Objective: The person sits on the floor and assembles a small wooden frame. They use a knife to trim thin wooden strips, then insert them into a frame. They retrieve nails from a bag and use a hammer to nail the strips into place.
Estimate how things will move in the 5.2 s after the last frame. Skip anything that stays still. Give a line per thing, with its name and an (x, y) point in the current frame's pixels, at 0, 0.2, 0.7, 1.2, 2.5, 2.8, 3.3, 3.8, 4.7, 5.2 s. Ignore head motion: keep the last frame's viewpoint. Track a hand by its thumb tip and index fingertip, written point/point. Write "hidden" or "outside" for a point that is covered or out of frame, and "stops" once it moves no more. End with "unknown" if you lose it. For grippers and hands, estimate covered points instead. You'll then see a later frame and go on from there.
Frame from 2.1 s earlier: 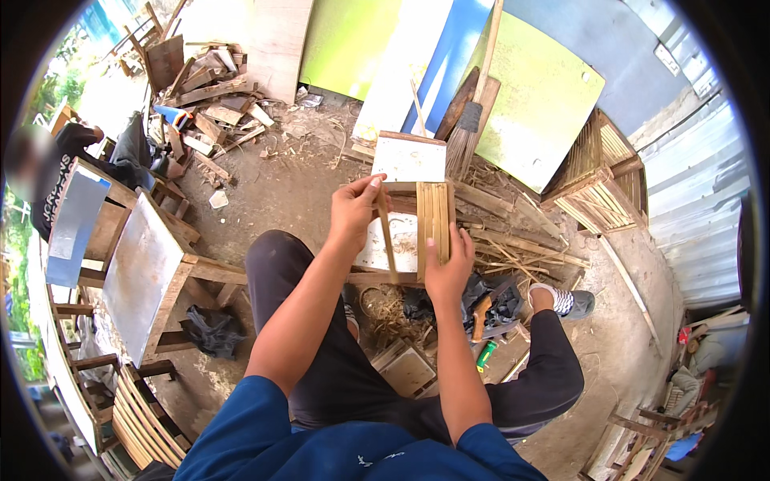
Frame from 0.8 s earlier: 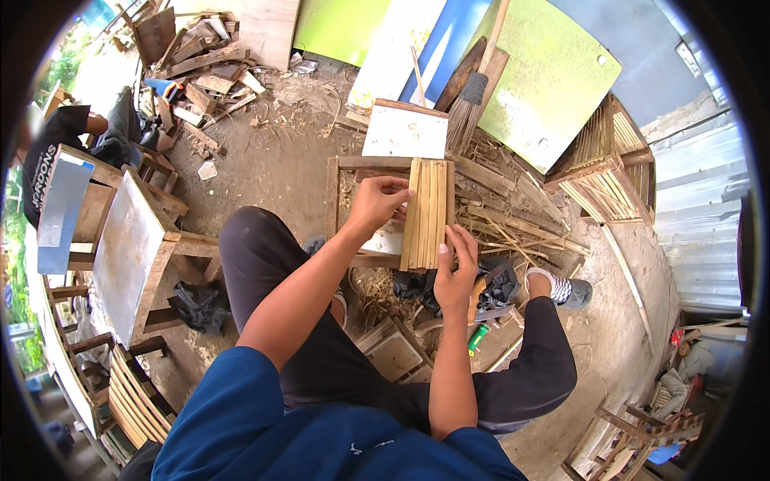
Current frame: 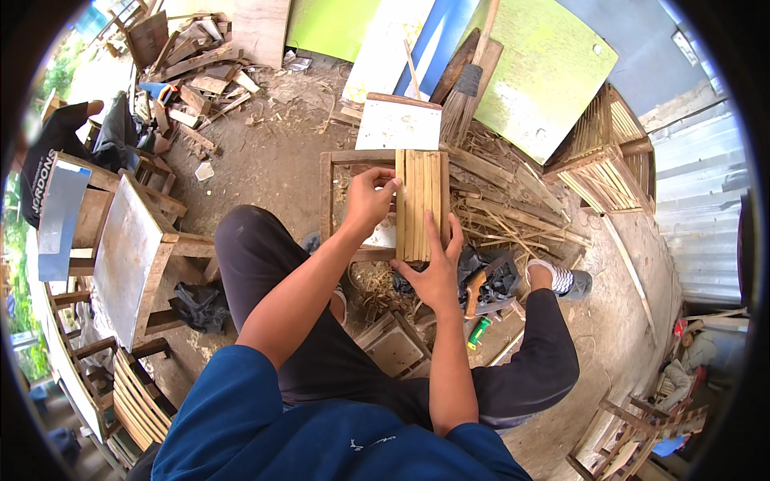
left hand: (399, 179)/(396, 177) (402, 181)/(398, 179) (407, 187)/(402, 183) (407, 185)/(403, 183) (411, 177)/(417, 182) (420, 182)/(421, 188) (411, 183)/(413, 188) (402, 181)/(404, 185) (391, 177)/(393, 178) (399, 178)/(399, 181)
right hand: (398, 261)/(428, 214) (398, 264)/(418, 218) (399, 264)/(410, 225) (399, 263)/(435, 212) (422, 243)/(454, 210) (422, 246)/(454, 212) (442, 228)/(441, 217) (443, 217)/(428, 213) (450, 216)/(442, 214) (455, 217)/(444, 216)

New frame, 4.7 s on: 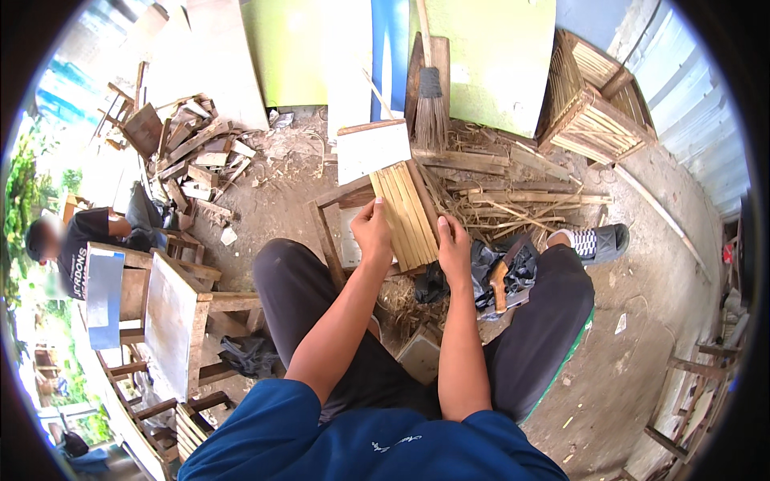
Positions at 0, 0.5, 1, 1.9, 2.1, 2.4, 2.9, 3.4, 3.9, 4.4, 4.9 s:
black plastic bag: (520, 262) (520, 262) (520, 262) (520, 262) (520, 262) (520, 262) (520, 262) (520, 262) (520, 262) (517, 258) (559, 264)
left hand: (378, 199)/(383, 199) (385, 197)/(389, 200) (387, 196)/(390, 198) (385, 195)/(384, 204) (381, 193)/(382, 206) (370, 187)/(374, 199) (311, 197)/(317, 196) (429, 290)/(435, 287) (422, 312)/(417, 307) (432, 306)/(429, 300) (444, 304)/(438, 299)
right hand: (442, 218)/(438, 218) (448, 217)/(441, 219) (448, 217)/(441, 220) (545, 234)/(536, 226) (573, 256)/(564, 247) (556, 275)/(549, 274) (473, 283)/(481, 276) (482, 279)/(489, 272) (446, 291)/(449, 279) (505, 279)/(521, 268) (574, 275)/(578, 266)

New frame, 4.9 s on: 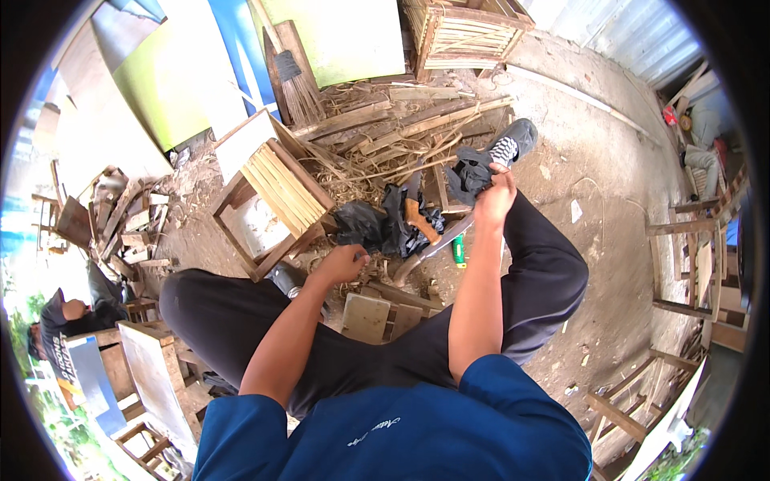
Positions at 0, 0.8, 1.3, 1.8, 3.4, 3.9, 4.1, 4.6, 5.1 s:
black plastic bag: (470, 174) (380, 206) (379, 213) (381, 207) (412, 190) (458, 167) stops
black plastic bag: (403, 222) (403, 222) (403, 222) (403, 222) (403, 222) (403, 222) (403, 222) (398, 224) (446, 201)
left hand: (370, 258)/(365, 256) (374, 239)/(364, 218) (365, 235)/(353, 220) (369, 230)/(359, 214) (352, 234)/(357, 236) (382, 250)/(382, 253) (379, 256)/(379, 260) (383, 256)/(383, 259) (402, 240)/(399, 245)
right hand: (490, 178)/(489, 168) (420, 230)/(413, 220) (398, 239)/(385, 227) (395, 236)/(393, 227) (429, 193)/(438, 182) (418, 234)/(422, 220) (416, 235)/(417, 219) (420, 236)/(424, 229) (467, 194)/(465, 192)

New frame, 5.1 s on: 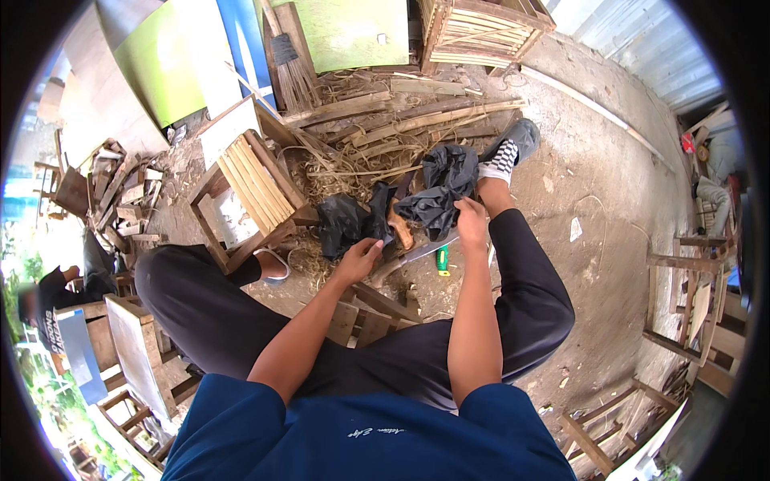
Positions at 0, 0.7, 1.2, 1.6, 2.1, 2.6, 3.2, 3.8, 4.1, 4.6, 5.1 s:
black plastic bag: (428, 209) (395, 231) (379, 232) (376, 231) (385, 234) (384, 226) stops
left hand: (382, 241)/(381, 245) (372, 243)/(361, 223) (359, 237)/(357, 229) (348, 239)/(348, 228) (357, 241)/(359, 234) (348, 239)/(347, 229) (352, 238)/(357, 226) stops
right hand: (457, 200)/(457, 197) (435, 220)/(432, 215) (399, 240)/(411, 217) (422, 216)/(413, 209) (389, 232)/(389, 225) (435, 195)/(436, 183) (378, 242)/(382, 220) (396, 219)/(391, 219) stops

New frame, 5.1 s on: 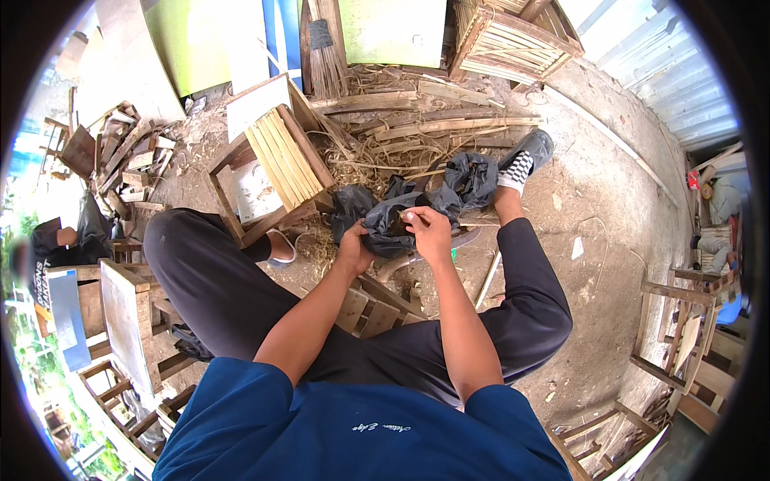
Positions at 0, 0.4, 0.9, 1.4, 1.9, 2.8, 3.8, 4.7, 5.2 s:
thin bamboo strip: (267, 170) (267, 170) (267, 170) (267, 170) (267, 170) (296, 170) stops
black plastic bag: (396, 222) (394, 223) (388, 240) (395, 254) (386, 261) stops
small metal nails: (407, 216) (402, 216) (415, 226) (412, 219) (398, 201) (272, 122) (263, 129) stops
left hand: (367, 229)/(375, 214) (366, 229)/(377, 213) (358, 230)/(367, 225) (375, 244)/(363, 236) (264, 195)/(259, 180) (275, 147)/(261, 132) (273, 149)/(262, 133) (270, 146)/(261, 133) (264, 141)/(260, 130)
right hand: (410, 213)/(405, 213) (406, 219)/(405, 214) (413, 228)/(416, 227) (416, 220)/(416, 218) (400, 202)/(397, 202) (274, 121)/(275, 116) (269, 131)/(264, 125) (271, 135)/(258, 129) (280, 132)/(260, 127)

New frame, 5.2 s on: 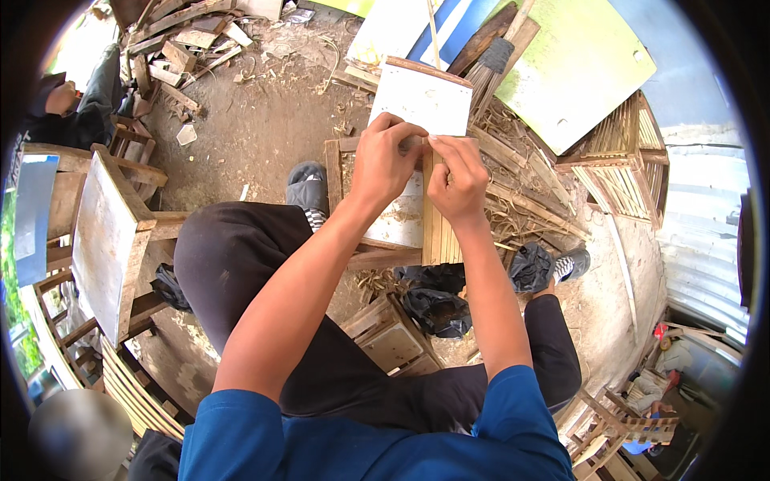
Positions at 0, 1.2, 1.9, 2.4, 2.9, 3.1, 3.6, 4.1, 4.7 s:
thin bamboo strip: (428, 203) (390, 183) (378, 178) (415, 191) (422, 198) (424, 200) (425, 203) stops
green-handled claw hammer: hidden (468, 314) (474, 305) (495, 338) (565, 277) (560, 220) (470, 167) stops
small metal nails: (427, 138) (405, 128) (393, 123) (420, 137) (426, 141) (424, 143) stops
left hand: (417, 147)/(419, 131) (408, 125)/(395, 120) (395, 121)/(385, 120) (421, 139)/(411, 134) (427, 144)/(420, 139) (426, 146)/(419, 142) (425, 151)/(420, 146) (422, 150)/(419, 146) (418, 151)/(417, 146)
right hand: (450, 160)/(434, 139) (478, 323)/(476, 322) (461, 300)/(457, 302) (486, 327)/(475, 332) (551, 274)/(556, 258) (534, 226)/(537, 199) (469, 178)/(467, 154) (466, 179)/(462, 159) (465, 185)/(467, 149)

